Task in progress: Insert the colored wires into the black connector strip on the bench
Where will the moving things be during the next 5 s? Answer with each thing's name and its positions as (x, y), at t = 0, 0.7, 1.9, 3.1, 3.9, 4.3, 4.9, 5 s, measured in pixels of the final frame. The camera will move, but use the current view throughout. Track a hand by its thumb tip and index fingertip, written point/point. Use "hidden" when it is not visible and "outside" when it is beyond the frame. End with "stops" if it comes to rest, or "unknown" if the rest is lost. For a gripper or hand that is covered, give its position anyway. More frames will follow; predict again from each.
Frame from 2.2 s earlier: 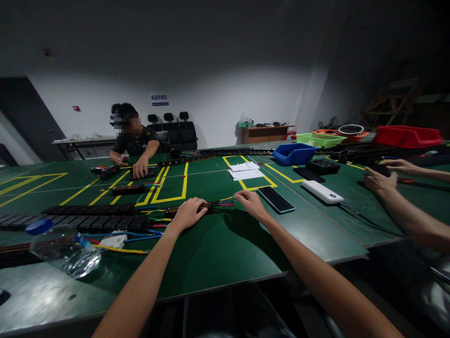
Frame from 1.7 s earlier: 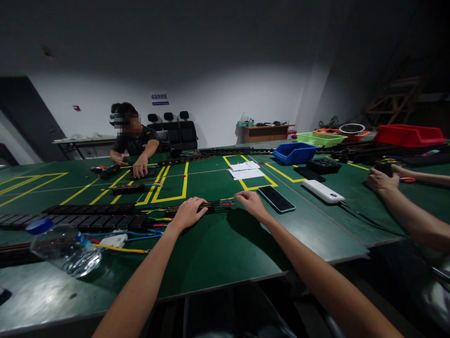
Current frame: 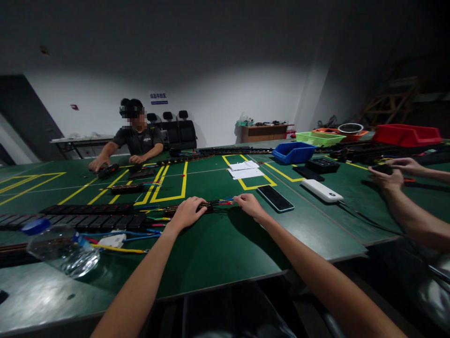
right hand: (234, 197)/(236, 205) (233, 195)/(237, 201) (231, 205)/(235, 204) (231, 205)/(233, 198) (231, 205)/(233, 198) (231, 205)/(233, 199) (234, 199)/(232, 195) (235, 199)/(233, 195)

